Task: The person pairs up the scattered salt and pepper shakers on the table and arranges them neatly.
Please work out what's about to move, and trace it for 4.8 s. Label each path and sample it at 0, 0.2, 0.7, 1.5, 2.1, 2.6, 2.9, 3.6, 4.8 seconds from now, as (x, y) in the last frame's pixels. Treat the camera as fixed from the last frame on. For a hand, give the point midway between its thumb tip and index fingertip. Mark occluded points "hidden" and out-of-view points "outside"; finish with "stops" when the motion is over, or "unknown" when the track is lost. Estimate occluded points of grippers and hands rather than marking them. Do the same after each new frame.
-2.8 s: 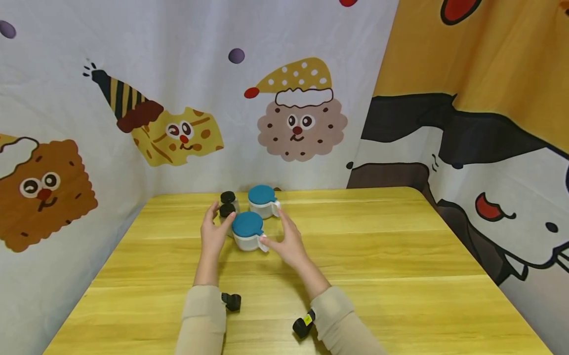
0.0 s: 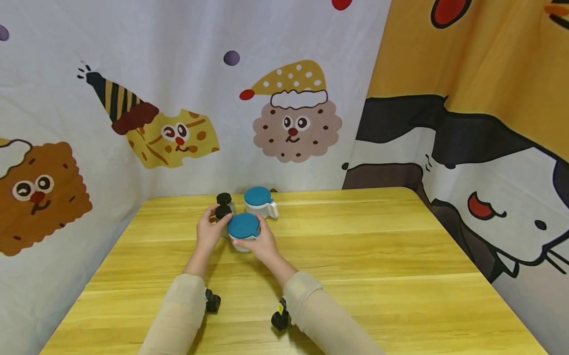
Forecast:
white seasoning pot with blue lid: (244, 233) (244, 233) (244, 232) (246, 232) (251, 231) (255, 230) (257, 229) (266, 228) (286, 226)
glass shaker with black cap: (225, 220) (225, 220) (225, 221) (226, 221) (225, 220) (226, 221) (227, 222) (231, 222) (243, 224)
left hand: (226, 209) (226, 210) (225, 210) (227, 212) (225, 211) (226, 211) (227, 211) (231, 212) (244, 215)

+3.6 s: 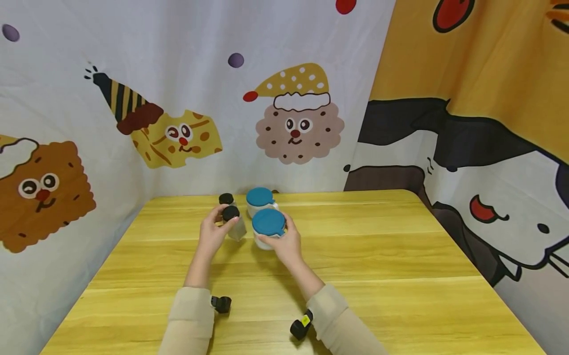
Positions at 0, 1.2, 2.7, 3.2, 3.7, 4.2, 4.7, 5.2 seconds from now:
white seasoning pot with blue lid: (269, 229) (288, 226) (318, 226) (325, 225) (335, 227) (340, 229) (346, 231) (355, 233)
glass shaker with black cap: (234, 222) (246, 224) (273, 226) (284, 227) (293, 233) (299, 235) (305, 235) (312, 236)
left hand: (234, 212) (247, 215) (275, 218) (287, 218) (297, 225) (303, 227) (310, 228) (318, 227)
right hand: (271, 223) (291, 221) (321, 222) (328, 220) (339, 222) (344, 224) (349, 227) (359, 229)

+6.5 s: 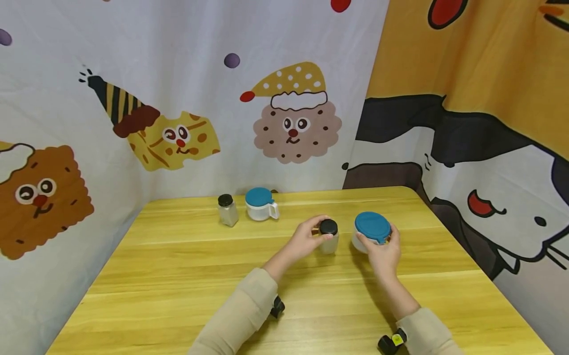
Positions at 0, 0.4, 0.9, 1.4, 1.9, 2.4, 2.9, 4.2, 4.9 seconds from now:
white seasoning pot with blue lid: (371, 233) (372, 233) (375, 235) (378, 236) (382, 239) stops
glass shaker with black cap: (329, 236) (332, 236) (335, 234) (341, 237) (345, 238) (348, 240) stops
left hand: (335, 227) (338, 227) (342, 224) (349, 227) (352, 229) (354, 230) (357, 230) stops
right hand: (376, 228) (378, 228) (381, 230) (385, 231) (389, 234) stops

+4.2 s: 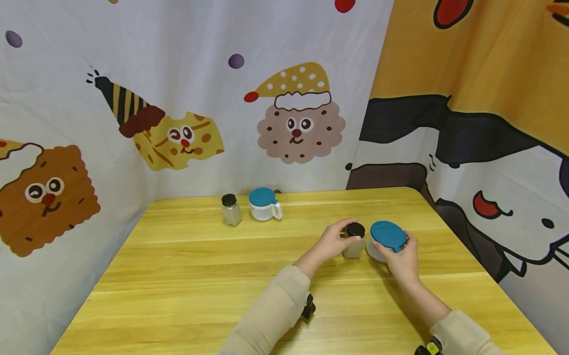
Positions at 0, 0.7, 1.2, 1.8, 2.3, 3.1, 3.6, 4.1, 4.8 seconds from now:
left hand: (362, 229) (362, 227) (360, 224) (358, 223) (355, 221) (345, 221) (334, 217) (320, 215) (301, 212)
right hand: (394, 236) (394, 235) (394, 232) (395, 230) (395, 226) (396, 223) (393, 218) (387, 215) (377, 213)

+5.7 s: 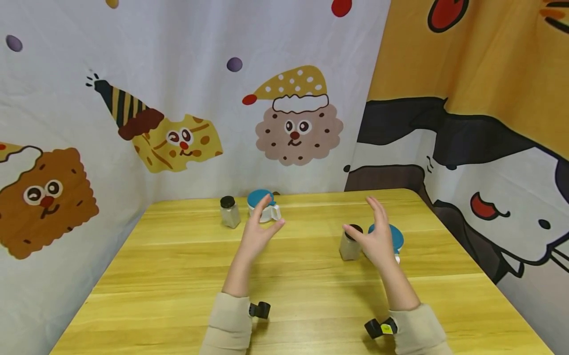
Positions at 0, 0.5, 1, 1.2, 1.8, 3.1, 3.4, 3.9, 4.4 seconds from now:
left hand: (278, 207) (273, 206) (266, 206) (262, 204) (249, 202) (228, 201) (226, 201) (226, 198) (228, 196)
right hand: (358, 210) (349, 209) (339, 208) (334, 207) (322, 204) (303, 200) (300, 199) (292, 200) (285, 200)

